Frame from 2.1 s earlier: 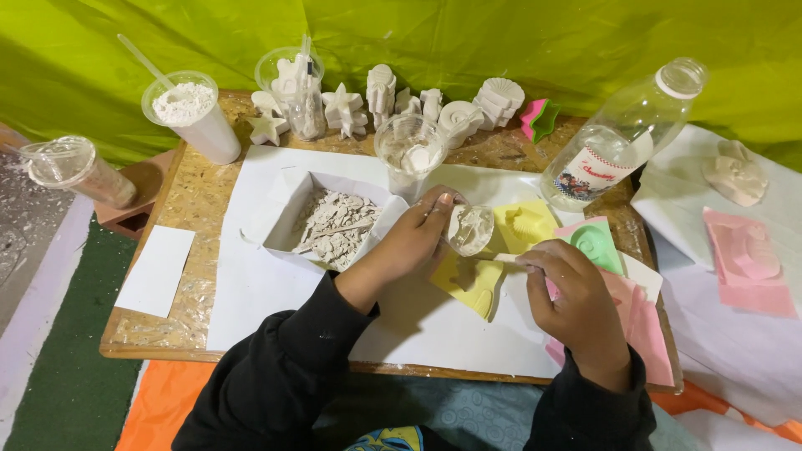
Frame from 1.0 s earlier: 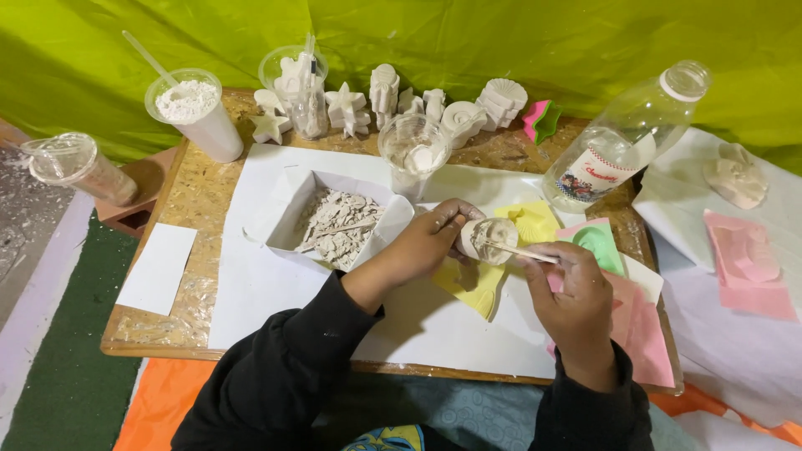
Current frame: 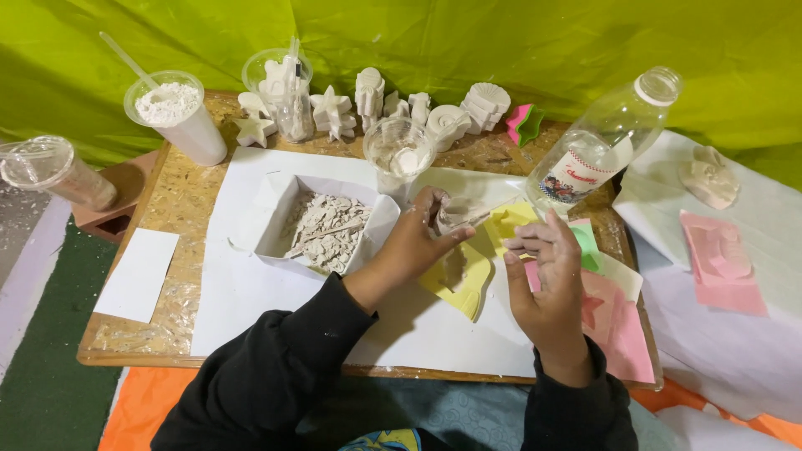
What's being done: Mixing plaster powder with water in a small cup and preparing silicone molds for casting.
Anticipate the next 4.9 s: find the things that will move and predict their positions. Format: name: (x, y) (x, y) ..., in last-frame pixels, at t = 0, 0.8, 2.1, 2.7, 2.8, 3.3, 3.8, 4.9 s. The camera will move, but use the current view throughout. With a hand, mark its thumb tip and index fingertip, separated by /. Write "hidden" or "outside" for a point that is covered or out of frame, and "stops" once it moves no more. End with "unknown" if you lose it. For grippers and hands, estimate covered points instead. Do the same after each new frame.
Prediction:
small plastic mixing cup: (452, 219) (446, 210) (437, 215) stops
wooden stirring stick: (471, 220) (469, 207) (435, 192) stops
left hand: (468, 235)/(446, 208) (463, 236)/(429, 188) (428, 268)/(433, 251) (428, 272)/(431, 262) (430, 274)/(436, 257) (431, 285)/(434, 283) (429, 287)/(431, 285) (425, 288)/(430, 290)
right hand: (515, 256)/(558, 212) (489, 267)/(487, 245) (496, 276)/(462, 268) (484, 279)/(482, 242) (491, 275)/(487, 238) (493, 266)/(496, 239) (492, 269)/(488, 240) (492, 271)/(489, 240)

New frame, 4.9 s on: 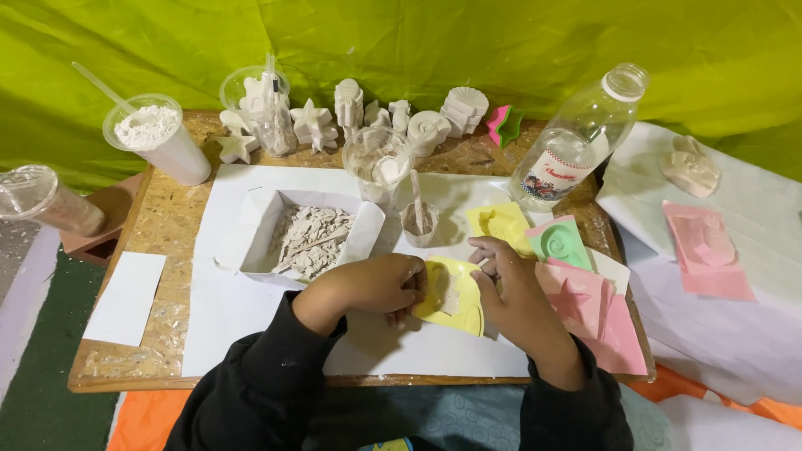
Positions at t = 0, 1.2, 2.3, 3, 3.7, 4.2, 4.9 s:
light pink star mold: (570, 298) (562, 301) (595, 294) (616, 310) stops
large pink flower mold: (617, 336) (617, 336) (617, 336) (621, 345) (715, 324) (505, 253) (490, 308)
left hand: (412, 296)/(417, 297) (428, 277)/(431, 281) (448, 263)/(447, 272) (453, 265)/(450, 268) (457, 274)/(446, 274) (463, 271)/(469, 255) (419, 200)/(428, 217)
right hand: (478, 275)/(473, 244) (553, 259)/(548, 249) (644, 277)/(642, 270) (692, 316)/(704, 284) (788, 373)/outside (548, 292)/(609, 265) (508, 314)/(507, 297)

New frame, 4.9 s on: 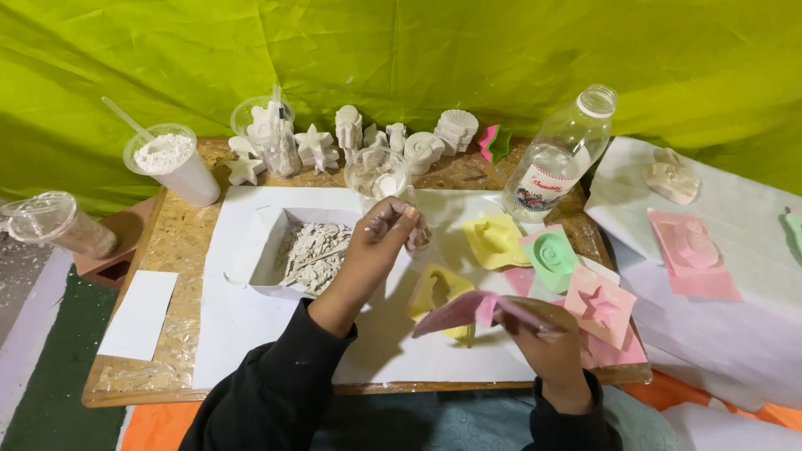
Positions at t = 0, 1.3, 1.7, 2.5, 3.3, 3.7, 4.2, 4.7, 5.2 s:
large pink flower mold: (484, 312) (469, 298) (457, 306) (453, 293) (460, 310) (458, 302) (463, 304) (469, 280) (471, 272)
white paper box of plaster scraps: (306, 253) (306, 253) (310, 259) (273, 247) stops
left hand: (413, 212)/(421, 227) (388, 201)/(320, 145) (277, 234)/(259, 218) (338, 184)/(313, 166) (387, 207)/(340, 165) (388, 209)/(352, 162) stops
right hand: (502, 318)/(500, 302) (499, 309)/(500, 291) (493, 316)/(487, 300) (487, 317)/(483, 295) (496, 321)/(491, 302) (498, 317)/(494, 298) (501, 318)/(500, 297) (511, 303)/(511, 284) (509, 300)/(502, 297)

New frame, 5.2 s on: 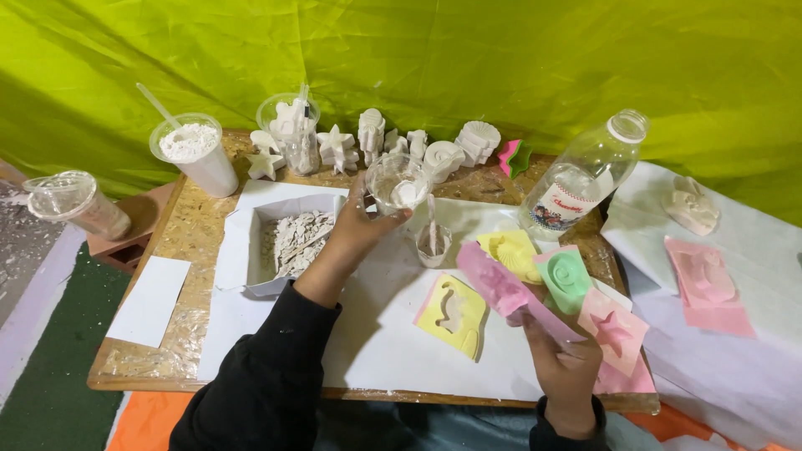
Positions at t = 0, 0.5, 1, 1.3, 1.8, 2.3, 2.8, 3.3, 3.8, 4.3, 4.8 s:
large pink flower mold: (511, 291) (489, 335) (505, 301) (508, 290) (480, 327) (504, 303) (482, 324) (502, 322) (501, 306) (481, 362) (495, 322)
right hand: (528, 318)/(519, 314) (515, 339)/(513, 318) (524, 324)/(520, 315) (536, 315)/(539, 313) (510, 345)/(504, 327) (529, 318)/(534, 299) (511, 350)/(509, 329) (519, 329)/(524, 310) (521, 335)/(528, 310) (501, 364)/(499, 346) (524, 324)/(523, 309)

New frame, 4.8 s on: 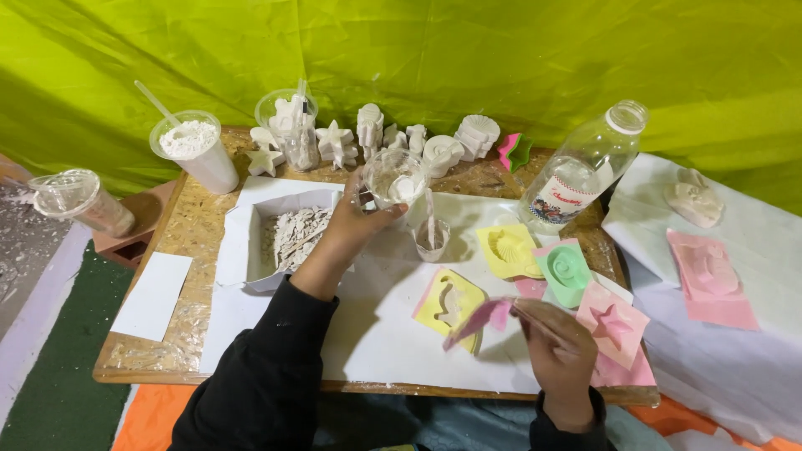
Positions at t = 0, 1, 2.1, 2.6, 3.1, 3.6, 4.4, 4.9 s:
large pink flower mold: (494, 317) (490, 344) (503, 304) (484, 347) (494, 309) (485, 322) (466, 362) (496, 303)
right hand: (522, 319)/(522, 303) (508, 348)/(508, 331) (525, 323)/(521, 305) (508, 359)/(506, 343) (519, 319)/(520, 300) (513, 337)/(515, 320) (495, 358)/(487, 341) (527, 313)/(519, 296)

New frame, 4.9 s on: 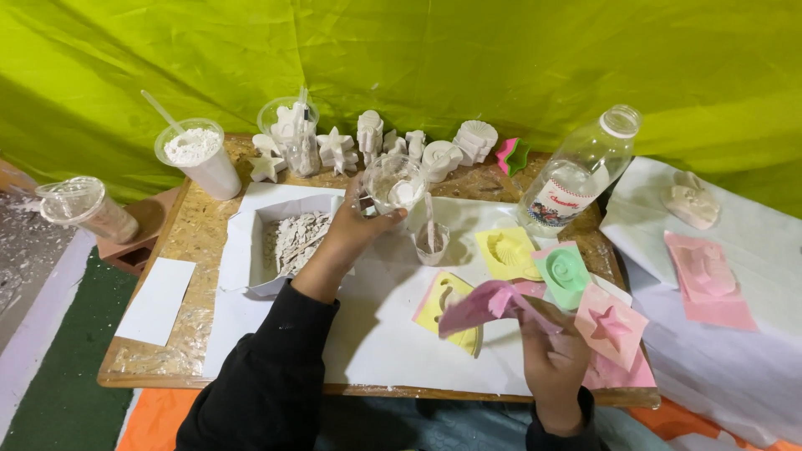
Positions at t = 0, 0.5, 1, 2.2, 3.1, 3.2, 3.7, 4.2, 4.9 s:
large pink flower mold: (495, 304) (505, 292) (470, 347) (490, 323) (498, 304) (482, 322) (479, 342) (510, 310) (496, 300)
right hand: (525, 314)/(518, 297) (534, 315)/(526, 291) (497, 353)/(485, 335) (526, 332)/(522, 311) (532, 323)/(528, 302) (518, 332)/(513, 312) (508, 345)/(504, 337) (531, 319)/(531, 299) (530, 316)/(530, 297)

